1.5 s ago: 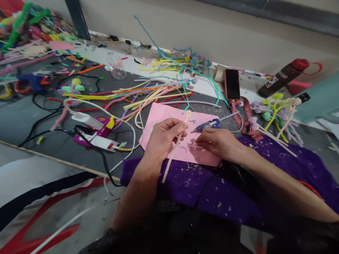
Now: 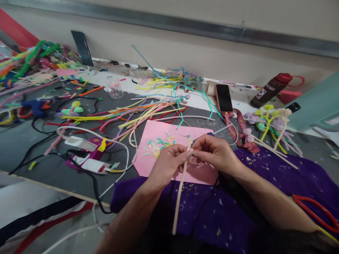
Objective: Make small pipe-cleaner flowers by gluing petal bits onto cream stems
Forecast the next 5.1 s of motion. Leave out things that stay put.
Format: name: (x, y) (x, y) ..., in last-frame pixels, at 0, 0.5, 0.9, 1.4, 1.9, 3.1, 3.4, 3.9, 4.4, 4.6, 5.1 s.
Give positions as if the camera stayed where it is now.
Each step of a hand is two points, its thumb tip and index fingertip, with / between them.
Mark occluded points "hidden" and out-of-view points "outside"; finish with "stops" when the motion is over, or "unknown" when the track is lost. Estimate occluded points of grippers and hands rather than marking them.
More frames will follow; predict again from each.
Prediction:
cream pipe-cleaner stem: (181, 185) (183, 187) (184, 185) (179, 187) (175, 189) (169, 189) (170, 189) (171, 183) (178, 180) (182, 165) (174, 166)
blue hot glue gun: (208, 136) (208, 136) (208, 136) (208, 136) (208, 136) (208, 136) (208, 136) (208, 136) (208, 136) (208, 136) (204, 142)
left hand: (194, 153)/(190, 157) (197, 158)/(193, 162) (196, 156)/(192, 159) (194, 154)/(191, 160) (194, 154)/(189, 162) (196, 162)/(193, 170) (197, 162)/(195, 170) (193, 157)/(193, 164) (192, 153)/(193, 157) (189, 150)/(191, 153) (184, 148)/(185, 150)
right hand: (193, 153)/(194, 151) (198, 155)/(197, 159) (198, 155)/(197, 157) (199, 149)/(196, 151) (197, 155)/(196, 156) (206, 151)/(207, 155) (206, 153)/(205, 156) (211, 141)/(203, 141) (207, 144)/(201, 145) (206, 147)/(201, 148) (214, 142)/(210, 143)

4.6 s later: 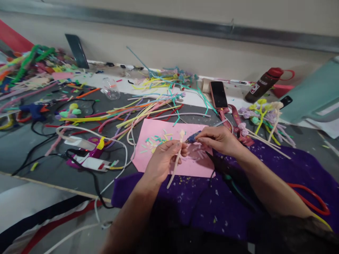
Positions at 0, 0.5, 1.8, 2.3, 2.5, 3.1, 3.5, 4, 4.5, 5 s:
cream pipe-cleaner stem: (177, 159) (169, 160) (165, 159) (161, 159) stops
blue hot glue gun: (196, 137) (197, 137) (210, 120) (210, 125) (206, 128) (205, 128) (203, 130) (204, 129) (207, 128) (204, 129)
left hand: (183, 145)/(185, 148) (178, 143)/(179, 146) (171, 141)/(175, 144) (167, 139)/(171, 141) stops
right hand: (199, 141)/(195, 143) (207, 136)/(204, 138) (212, 134)/(206, 134) (208, 141)/(206, 145) (206, 142)/(203, 144) (205, 143)/(209, 151) (204, 145)/(203, 148) (206, 143)/(206, 149) (206, 142)/(204, 145) (206, 145)/(203, 145)

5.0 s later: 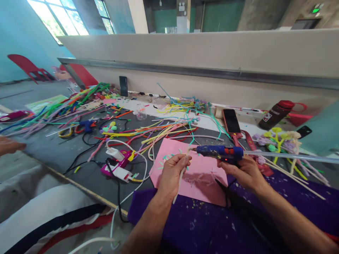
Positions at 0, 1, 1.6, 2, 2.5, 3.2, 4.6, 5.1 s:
cream pipe-cleaner stem: (181, 176) (182, 171) (183, 175) (183, 175) (185, 175) (186, 182) (195, 176) (192, 180)
blue hot glue gun: (220, 151) (209, 156) stops
left hand: (189, 158)/(191, 159) (189, 157)/(190, 159) (191, 159)/(193, 162) (191, 160)/(194, 163) (193, 160)/(194, 163) (198, 163)/(198, 165) (204, 168)/(202, 174) (202, 168)/(199, 175)
right hand: (222, 166)/(219, 166) (215, 159)/(221, 161) (196, 182)/(196, 182) (193, 182)/(194, 181) (201, 179)/(201, 180) (205, 168)/(204, 165) (208, 171)/(206, 172) (207, 171)/(206, 171)

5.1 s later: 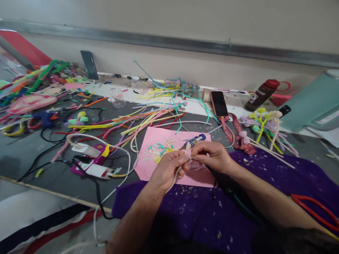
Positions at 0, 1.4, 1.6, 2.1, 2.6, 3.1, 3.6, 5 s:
cream pipe-cleaner stem: (177, 170) (186, 164) (186, 164) (185, 164) (184, 163) (172, 180) (173, 180) (187, 178)
left hand: (189, 156)/(185, 164) (191, 159)/(192, 167) (191, 158)/(192, 167) (191, 159)/(191, 167) (190, 159)/(191, 166) (186, 158)/(190, 167) (189, 159)/(191, 170) (189, 157)/(190, 156)
right hand: (193, 159)/(193, 159) (201, 150)/(200, 152) (200, 151)/(200, 152) (200, 151)/(200, 154) (205, 144)/(198, 144) (201, 152)/(194, 144) (197, 162)/(191, 150) (185, 171)/(191, 179)

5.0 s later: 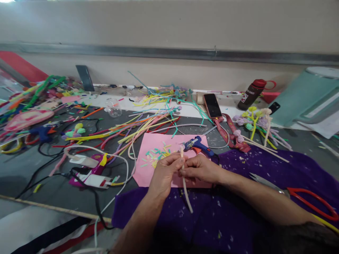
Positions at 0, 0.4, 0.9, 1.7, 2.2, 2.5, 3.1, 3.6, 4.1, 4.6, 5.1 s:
cream pipe-cleaner stem: (184, 181) (183, 185) (178, 191) (175, 180) (172, 177) (173, 177) (173, 178) (173, 179) (171, 179) (171, 174) (172, 177)
blue hot glue gun: (193, 143) (193, 144) (195, 134) (200, 136) (199, 138) (199, 139) (199, 138) (199, 139) (203, 136) (195, 139) (190, 143)
left hand: (185, 160)/(185, 159) (179, 156)/(182, 158) (176, 155)/(180, 158) (169, 153)/(172, 155) (166, 153)/(170, 154) (166, 152)/(170, 154) unknown
right hand: (180, 173)/(188, 181) (203, 147)/(207, 146) (203, 141)/(208, 144) (204, 154)/(197, 152) (200, 155)/(200, 160) (199, 155)/(203, 162) (199, 155)/(206, 163) (198, 155)/(204, 163) (201, 150)/(202, 155) (198, 143)/(201, 146) (197, 150)/(197, 149)

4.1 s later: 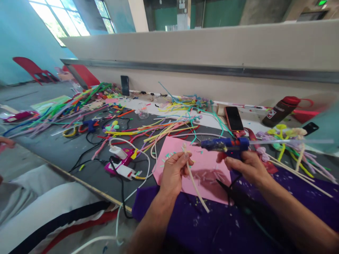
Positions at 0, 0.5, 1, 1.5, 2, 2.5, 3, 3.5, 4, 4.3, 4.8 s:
cream pipe-cleaner stem: (192, 181) (193, 176) (193, 179) (190, 179) (190, 180) (191, 179) (192, 181) (201, 190) (201, 181) stops
blue hot glue gun: (226, 145) (214, 147) (209, 151) stops
left hand: (189, 154)/(190, 156) (191, 154)/(192, 156) (195, 158)/(198, 160) (194, 158)/(196, 161) (194, 159)/(197, 161) (195, 159)/(197, 161) (197, 160)/(199, 163) (203, 162)/(203, 168) stops
right hand: (224, 158)/(223, 163) (218, 151)/(220, 155) (216, 159)/(216, 158) (207, 173)/(207, 173) (206, 173)/(205, 174) (210, 173)/(211, 174) (206, 179)/(207, 178) (211, 163)/(206, 163) (206, 163)/(204, 160) (206, 165)/(204, 161) (208, 163)/(207, 164)

